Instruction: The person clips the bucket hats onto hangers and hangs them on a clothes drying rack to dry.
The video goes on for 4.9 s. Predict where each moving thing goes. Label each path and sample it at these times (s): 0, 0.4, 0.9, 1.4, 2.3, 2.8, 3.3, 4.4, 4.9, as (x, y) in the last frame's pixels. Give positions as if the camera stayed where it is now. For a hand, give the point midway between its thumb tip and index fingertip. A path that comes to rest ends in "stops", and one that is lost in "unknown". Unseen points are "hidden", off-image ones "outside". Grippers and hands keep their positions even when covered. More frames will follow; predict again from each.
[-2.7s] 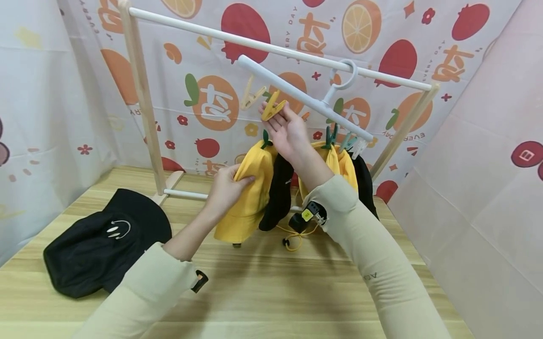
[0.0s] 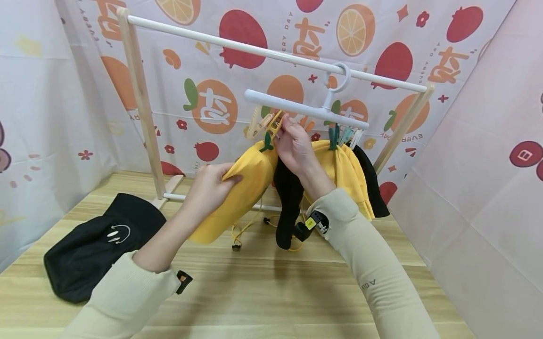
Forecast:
yellow bucket hat with green sprout: (242, 186) (242, 172) (251, 164) (248, 175) (255, 178) (252, 176) (246, 178) (252, 169) (252, 169)
black smiley-face bucket hat: (103, 245) (103, 245) (103, 245) (103, 245) (103, 245) (103, 245) (103, 245) (110, 250) (121, 247)
left hand: (228, 175) (229, 167) (231, 156) (234, 154) (235, 172) (231, 183) (227, 200) unknown
right hand: (267, 112) (266, 112) (268, 112) (268, 113) (274, 131) (269, 151) (265, 162) (142, 291) (147, 303)

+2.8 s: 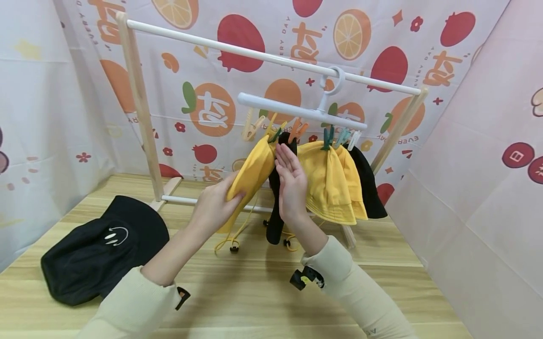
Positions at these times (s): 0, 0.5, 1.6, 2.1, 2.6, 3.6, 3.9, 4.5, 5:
black smiley-face bucket hat: (103, 249) (103, 249) (109, 253) (119, 250) (146, 244) (162, 272) (146, 262) (179, 207) (198, 192)
left hand: (230, 185) (226, 202) unknown
right hand: (267, 153) (263, 164) (141, 294) (145, 306) (143, 286) (171, 214) (163, 186) (189, 145) (223, 123)

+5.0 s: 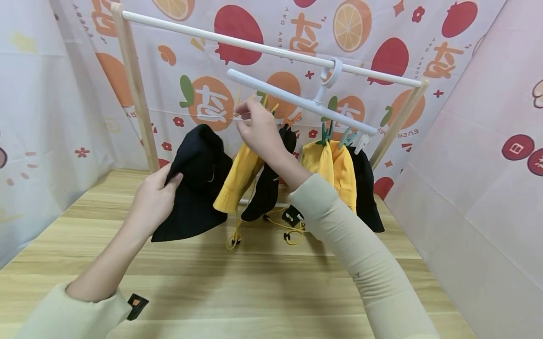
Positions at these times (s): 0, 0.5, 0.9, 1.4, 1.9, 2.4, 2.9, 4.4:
black smiley-face bucket hat: (195, 186) (198, 182) (202, 183) (203, 188) (205, 188) (210, 191) (213, 196) (205, 180)
left hand: (166, 171) (177, 170) (183, 169) (184, 170) (185, 171) (191, 173) (197, 177) (175, 163)
right hand: (220, 117) (232, 96) (234, 97) (228, 103) (234, 104) (237, 107) (235, 110) (234, 129)

